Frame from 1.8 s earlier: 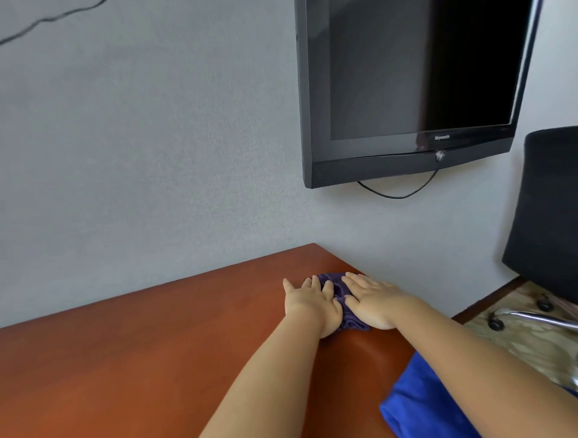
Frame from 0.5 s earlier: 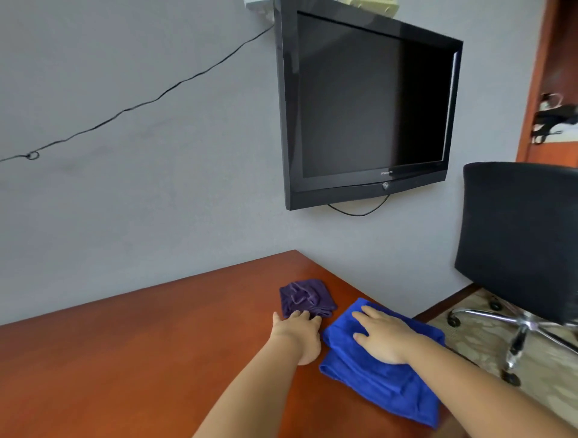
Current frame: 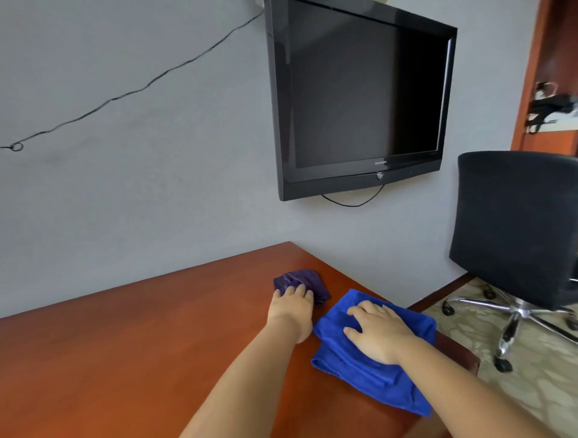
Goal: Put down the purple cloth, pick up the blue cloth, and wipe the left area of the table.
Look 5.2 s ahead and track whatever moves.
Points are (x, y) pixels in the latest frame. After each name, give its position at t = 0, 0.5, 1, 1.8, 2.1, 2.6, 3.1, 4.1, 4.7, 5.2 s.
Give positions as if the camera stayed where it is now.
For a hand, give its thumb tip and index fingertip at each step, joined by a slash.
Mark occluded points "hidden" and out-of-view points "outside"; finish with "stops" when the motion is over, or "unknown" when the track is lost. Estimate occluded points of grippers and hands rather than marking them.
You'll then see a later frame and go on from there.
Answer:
small purple cloth: (302, 288) (313, 280) (317, 278) (317, 271) (317, 271) (317, 271) (317, 271) (317, 271) hidden hidden
folded blue cloth: (375, 350) (372, 349) (369, 347) (315, 376) outside outside (44, 427) outside outside outside
left hand: (303, 312)/(308, 284) (324, 289)/(327, 275) (333, 289)/(329, 268) (271, 357)/(266, 350) outside outside outside outside outside unknown
right hand: (345, 324)/(347, 303) (336, 313)/(333, 293) (335, 312)/(334, 292) (287, 366)/(296, 329) outside/(154, 397) outside outside/(3, 388) outside outside unknown

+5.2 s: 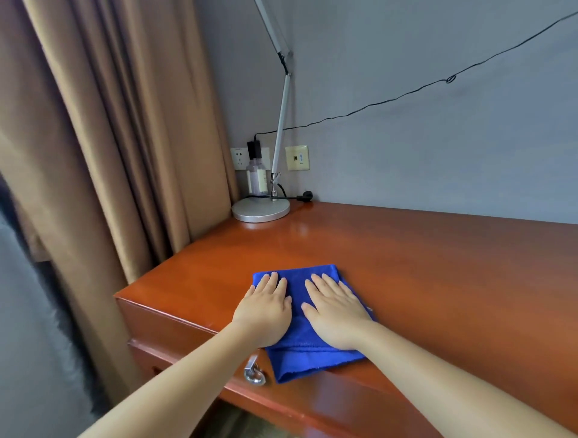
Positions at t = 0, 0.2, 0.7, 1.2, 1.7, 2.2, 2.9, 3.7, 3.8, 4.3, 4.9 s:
folded blue cloth: (309, 320) (295, 317) (228, 275) (213, 256) (199, 301) (185, 287) (181, 287) (195, 274) (196, 268) (205, 273) (228, 271)
left hand: (288, 293)/(283, 273) (276, 289)/(271, 270) (212, 257)/(209, 245) (198, 244)/(193, 235) (176, 282)/(174, 269) (166, 271)/(163, 259) (157, 273)/(152, 260) (177, 262)/(170, 257) (178, 255)/(171, 254) (188, 261)/(181, 250) (210, 256)/(205, 243)
right hand: (304, 299)/(307, 274) (290, 295)/(292, 271) (223, 259)/(227, 243) (209, 242)/(212, 230) (191, 282)/(196, 262) (178, 269)/(183, 252) (172, 271)/(178, 254) (188, 259)/(191, 244) (189, 253)/(193, 238) (199, 258)/(204, 244) (221, 257)/(226, 242)

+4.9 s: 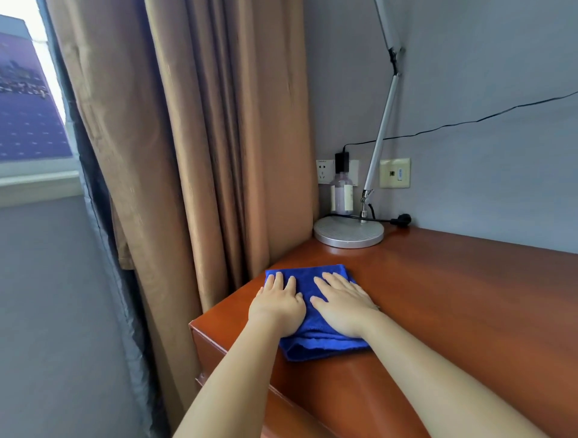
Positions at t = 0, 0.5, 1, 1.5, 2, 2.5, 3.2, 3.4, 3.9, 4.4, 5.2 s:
folded blue cloth: (317, 311) (315, 268) (329, 297) (329, 274) (336, 284) (358, 336) (359, 343) (351, 318) (341, 288) (354, 341) (356, 314)
left hand: (297, 288)/(290, 271) (299, 255)/(293, 245) (310, 277)/(303, 264) (314, 256)/(312, 245) (319, 265)/(317, 252) (336, 309)/(332, 288) (337, 314)/(332, 291) (331, 293)/(327, 275) (324, 269)/(320, 255) (333, 315)/(326, 293) (335, 291)/(330, 273)
right hand: (311, 293)/(314, 272) (310, 256)/(314, 242) (324, 280)/(328, 263) (324, 260)/(331, 245) (330, 269)/(337, 253) (351, 318)/(358, 291) (353, 323)/(357, 293) (344, 299)/(349, 276) (336, 273)/(341, 256) (350, 323)/(354, 294) (350, 297)/(354, 274)

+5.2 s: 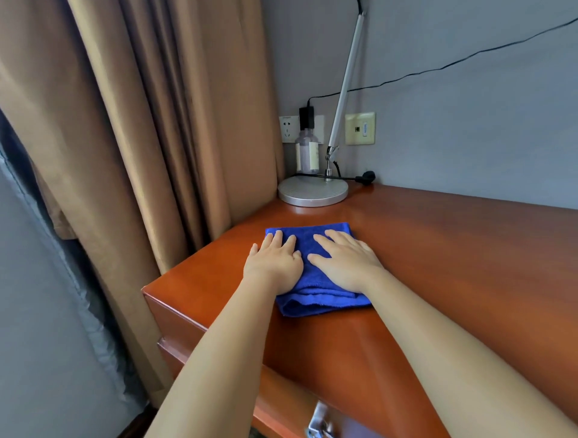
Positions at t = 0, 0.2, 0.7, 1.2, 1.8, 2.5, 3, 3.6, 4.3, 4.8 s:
folded blue cloth: (316, 268) (317, 262) (339, 313) (365, 301) (360, 237) (387, 286) (395, 273) (394, 237) (405, 270) (396, 228)
left hand: (295, 247)/(291, 230) (297, 242)/(293, 225) (317, 287)/(312, 261) (340, 271)/(338, 248) (342, 219)/(339, 207) (364, 260)/(360, 241) (375, 246)/(371, 228) (378, 219)/(374, 206) (386, 245)/(379, 227) (381, 208)/(374, 197)
right hand: (309, 252)/(314, 231) (311, 246)/(316, 226) (333, 296)/(341, 264) (357, 283)/(364, 254) (354, 224)/(361, 209) (382, 269)/(389, 245) (392, 253)/(395, 233) (394, 222)/(397, 209) (404, 254)/(409, 233) (393, 214)/(399, 201)

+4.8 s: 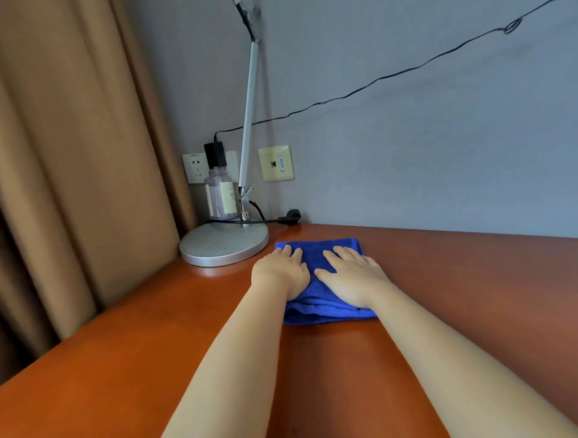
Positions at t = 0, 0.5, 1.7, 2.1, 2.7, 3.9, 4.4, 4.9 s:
folded blue cloth: (323, 281) (320, 243) (323, 271) (316, 245) (316, 287) (321, 254) (328, 254) (375, 327)
left hand: (302, 259)/(296, 243) (302, 230)/(296, 223) (302, 252)/(295, 237) (297, 233)/(290, 228) (295, 266)/(286, 248) (301, 239)/(294, 233) (310, 240)/(303, 230) (350, 300)/(339, 274)
right hand: (316, 266)/(323, 246) (314, 232)/(320, 218) (315, 258)/(321, 240) (310, 234)/(314, 220) (309, 273)/(316, 250) (315, 242)/(321, 227) (323, 241)/(329, 227) (369, 309)/(373, 277)

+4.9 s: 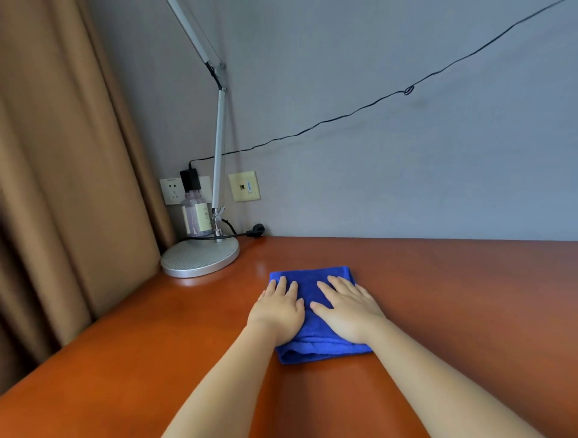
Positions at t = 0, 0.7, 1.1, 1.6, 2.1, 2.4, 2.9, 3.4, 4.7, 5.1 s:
folded blue cloth: (318, 313) (333, 287) (327, 254) (334, 270) (357, 344) (361, 362) (345, 295) (338, 252) (370, 381) (373, 390)
left hand: (299, 295)/(293, 277) (315, 272)/(309, 260) (310, 244)/(306, 238) (316, 257)/(311, 246) (332, 321)/(323, 298) (335, 337)/(326, 309) (325, 277)/(320, 263) (321, 242)/(316, 236) (344, 355)/(333, 323) (344, 360)/(334, 326)
right hand: (311, 300)/(318, 276) (328, 274)/(332, 256) (321, 245)/(327, 233) (329, 259)/(334, 245) (351, 330)/(356, 300) (356, 347)/(359, 311) (340, 283)/(344, 263) (333, 243)/(337, 231) (368, 365)/(368, 325) (366, 372)/(367, 330)

